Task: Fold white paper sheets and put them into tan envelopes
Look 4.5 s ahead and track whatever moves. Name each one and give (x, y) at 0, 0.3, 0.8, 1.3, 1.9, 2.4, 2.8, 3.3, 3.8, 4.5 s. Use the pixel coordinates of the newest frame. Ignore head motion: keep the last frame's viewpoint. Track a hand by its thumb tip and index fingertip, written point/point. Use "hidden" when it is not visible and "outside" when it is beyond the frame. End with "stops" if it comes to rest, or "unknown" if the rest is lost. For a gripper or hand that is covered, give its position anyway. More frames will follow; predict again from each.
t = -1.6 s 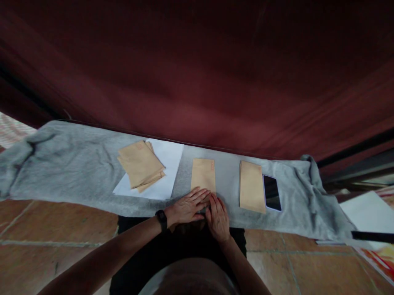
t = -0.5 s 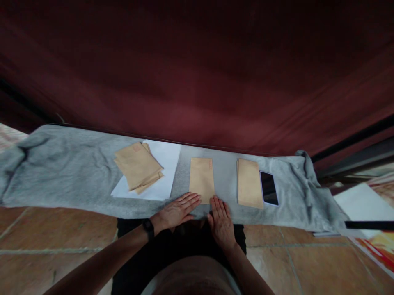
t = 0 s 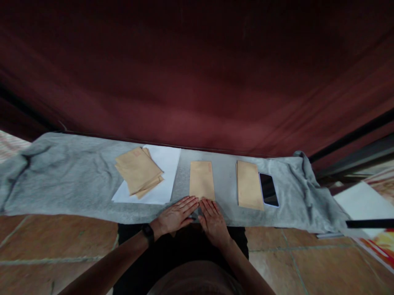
left hand: (192, 220)/(199, 205) (193, 220)/(200, 205) (192, 220)/(200, 206) (193, 220)/(200, 205) (192, 220)/(200, 205) (192, 220)/(200, 205) (193, 220)/(200, 204) (193, 219)/(201, 208) (201, 205)/(205, 194) (210, 182)/(210, 171)
right hand: (201, 216)/(199, 202) (201, 203)/(198, 192) (201, 179)/(203, 169) (201, 178)/(203, 168) (201, 188)/(202, 177) (202, 202)/(200, 190) (205, 214)/(201, 202) (209, 217)/(202, 206) stops

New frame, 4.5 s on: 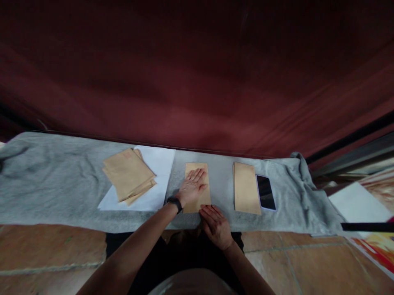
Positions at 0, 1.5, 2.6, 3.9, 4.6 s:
left hand: (206, 186)/(206, 174) (204, 204)/(210, 192) (194, 226)/(201, 209) (188, 230)/(194, 214) (188, 229)/(195, 215)
right hand: (206, 223)/(198, 212) (207, 223)/(199, 212) (207, 217)/(203, 204) (205, 221)/(209, 206) (206, 219)/(209, 205)

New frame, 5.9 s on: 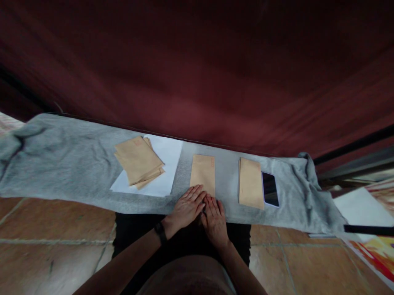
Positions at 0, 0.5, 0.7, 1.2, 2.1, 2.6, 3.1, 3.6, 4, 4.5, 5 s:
left hand: (203, 205)/(206, 193) (209, 187)/(211, 173) (210, 188)/(210, 174) (209, 188)/(210, 176) (212, 174)/(212, 162) (206, 185)/(206, 171) (201, 198)/(204, 184) (199, 209)/(203, 195) (199, 209)/(203, 191) (196, 205)/(199, 188) (197, 205)/(204, 190)
right hand: (204, 214)/(204, 200) (203, 214)/(204, 199) (204, 214)/(203, 199) (203, 213)/(203, 199) (204, 212)/(204, 197) (206, 210)/(203, 198) (203, 192)/(203, 180) (200, 185)/(201, 173) (203, 186)/(207, 174) (210, 188)/(214, 177) (194, 199)/(198, 185)

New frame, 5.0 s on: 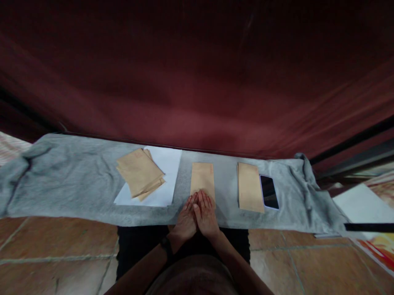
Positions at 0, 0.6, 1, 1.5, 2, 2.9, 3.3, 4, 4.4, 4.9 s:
left hand: (199, 213)/(204, 198) (196, 212)/(196, 196) (194, 212)/(193, 196) (208, 205)/(210, 192) (210, 189)/(210, 177) (207, 203)/(210, 190) (203, 211)/(210, 198) (207, 201)/(212, 196) (188, 194)/(183, 202) (194, 209)/(195, 216)
right hand: (195, 208)/(198, 193) (203, 210)/(208, 195) (207, 210)/(213, 196) (210, 210)/(213, 197) (209, 209)/(213, 196) (212, 209)/(212, 197) (216, 212)/(213, 198) (218, 209)/(218, 196) (217, 209)/(216, 197) (205, 222)/(201, 208)

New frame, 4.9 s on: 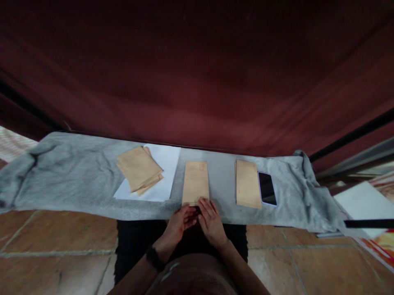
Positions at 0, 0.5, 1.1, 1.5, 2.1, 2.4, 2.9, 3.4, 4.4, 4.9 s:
left hand: (190, 204)/(192, 211) (201, 198)/(202, 187) (204, 176)/(204, 166) (205, 181)/(207, 171) (203, 191)/(206, 181) (200, 201)/(204, 189) (193, 216)/(198, 201) (190, 217)/(192, 200) (190, 218)/(195, 203) (190, 218)/(195, 203)
right hand: (201, 217)/(198, 203) (197, 217)/(196, 205) (198, 217)/(196, 203) (199, 217)/(195, 202) (199, 216)/(196, 203) (199, 216)/(196, 205) (202, 215)/(202, 200) (197, 206)/(196, 193) (205, 201)/(206, 190) (208, 204)/(208, 191)

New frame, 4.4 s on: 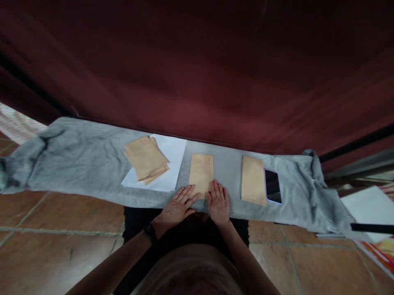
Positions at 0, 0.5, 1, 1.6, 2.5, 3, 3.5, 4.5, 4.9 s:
left hand: (194, 209)/(200, 195) (195, 209)/(200, 195) (194, 209)/(199, 195) (191, 210)/(193, 193) (198, 213)/(202, 197) (194, 211)/(195, 196) (193, 202)/(194, 193) (195, 196)/(193, 192) (195, 196)/(195, 190)
right hand: (210, 194)/(211, 183) (213, 197)/(213, 184) (201, 211)/(202, 197) (207, 211)/(208, 197) (210, 212)/(208, 198) (211, 212)/(209, 198) (210, 213)/(209, 198) (208, 208)/(207, 196) (206, 207)/(204, 194)

